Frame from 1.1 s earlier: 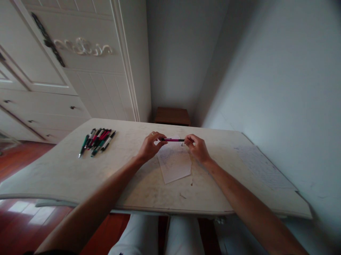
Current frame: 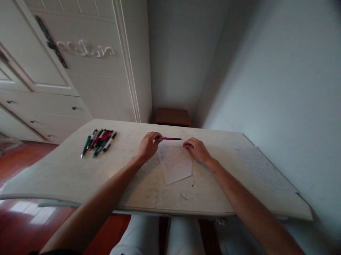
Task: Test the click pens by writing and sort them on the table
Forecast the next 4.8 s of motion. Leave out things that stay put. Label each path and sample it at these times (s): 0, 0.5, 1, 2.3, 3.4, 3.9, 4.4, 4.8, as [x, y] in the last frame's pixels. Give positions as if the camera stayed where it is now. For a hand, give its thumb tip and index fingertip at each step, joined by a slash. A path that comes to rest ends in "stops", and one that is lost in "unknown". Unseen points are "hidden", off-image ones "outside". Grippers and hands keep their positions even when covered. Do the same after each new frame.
left hand: [161, 139]/[162, 138] [163, 140]/[163, 140] [164, 140]/[164, 140] [167, 144]/[166, 137] [167, 141]/[164, 136] [165, 139]/[163, 144] [165, 138]/[163, 146] [167, 143]/[165, 140]
right hand: [185, 146]/[183, 146] [187, 142]/[185, 141] [186, 141]/[187, 139] [185, 141]/[185, 143] [187, 139]/[187, 141] stops

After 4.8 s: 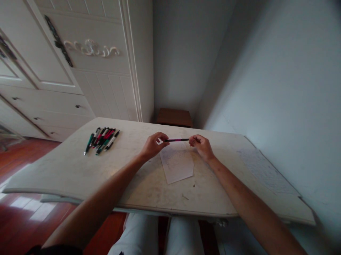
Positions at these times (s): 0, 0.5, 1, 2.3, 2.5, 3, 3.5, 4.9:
purple click pen: [177, 140] [177, 142] [177, 141] [177, 136] [177, 136] [175, 140] [162, 144] [160, 151]
left hand: [169, 142]/[168, 140] [170, 142]/[168, 142] [170, 142]/[167, 138] [168, 134]/[165, 135] [171, 136]/[169, 137] [169, 136]/[170, 138] [162, 132]/[165, 137] [163, 135]/[157, 146]
right hand: [189, 139]/[190, 141] [189, 140]/[191, 146] [190, 137]/[193, 148] [189, 137]/[187, 148] [189, 137]/[187, 149] [184, 146]/[182, 157] [185, 141]/[182, 151] [184, 141]/[182, 151]

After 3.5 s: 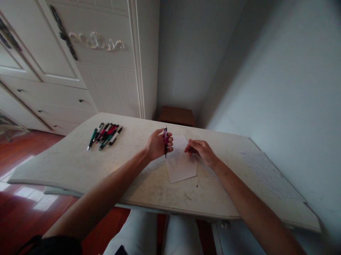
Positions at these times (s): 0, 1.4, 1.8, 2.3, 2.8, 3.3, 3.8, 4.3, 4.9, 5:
purple click pen: [166, 142] [164, 149] [163, 148] [162, 148] [164, 147] [169, 144] [177, 143] [188, 145] [188, 152] [188, 152]
left hand: [166, 130]/[169, 135] [167, 133]/[161, 144] [165, 131]/[160, 143] [164, 131]/[159, 143] [163, 128]/[161, 141] [166, 130]/[172, 135] [177, 134]/[182, 134] [179, 138]/[186, 141] [175, 148]/[177, 144] [175, 147]/[177, 145]
right hand: [189, 140]/[186, 150] [189, 140]/[186, 150] [187, 142]/[185, 151] [188, 141]/[185, 150] [189, 140]/[186, 149] [191, 139]/[186, 148] [183, 151]/[180, 150] [183, 153]/[183, 152] [179, 160]/[181, 159] [180, 159]/[180, 158]

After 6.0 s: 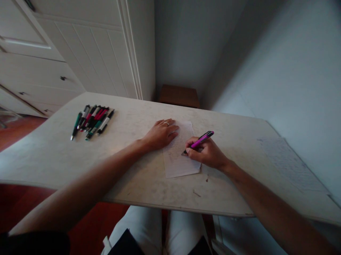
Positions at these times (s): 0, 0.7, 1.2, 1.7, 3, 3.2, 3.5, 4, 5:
purple click pen: [198, 143] [203, 138] [195, 148] [194, 147] [209, 135] [213, 130] [206, 134] [199, 143] [194, 151]
small white sheet of paper: [181, 150] [181, 150] [181, 150] [181, 150] [181, 150] [181, 150] [178, 149] [175, 146] [176, 147]
right hand: [187, 151]/[186, 151] [190, 146]/[191, 148] [183, 154]/[181, 154] [183, 154]/[182, 154] [194, 136]/[192, 134] [199, 128]/[197, 126] [194, 136]/[193, 142] [188, 147]/[185, 147] [183, 157]/[178, 154]

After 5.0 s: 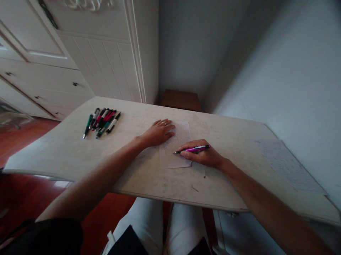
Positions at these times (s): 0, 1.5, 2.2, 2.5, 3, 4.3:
purple click pen: [192, 149] [197, 145] [202, 136] [203, 134] [198, 138] [198, 139]
right hand: [182, 154]/[178, 152] [185, 148]/[182, 149] [190, 137]/[193, 145] [192, 134]/[199, 144] [188, 140]/[187, 143] [188, 141]/[189, 146]

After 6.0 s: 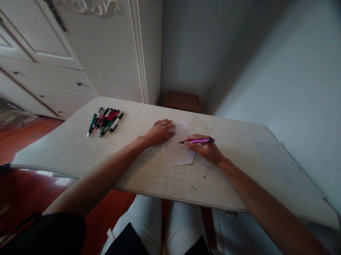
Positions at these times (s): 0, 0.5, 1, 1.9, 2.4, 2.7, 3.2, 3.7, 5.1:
purple click pen: [197, 141] [193, 144] [193, 144] [192, 138] [192, 139] [191, 139] [186, 144] [185, 143] [188, 141]
right hand: [186, 144]/[183, 143] [183, 146]/[180, 145] [184, 146]/[181, 146] [182, 139]/[180, 142] [182, 140]/[181, 145] [182, 141]/[180, 144] [177, 147]/[174, 146] [174, 147]/[171, 146] [179, 142]/[177, 145]

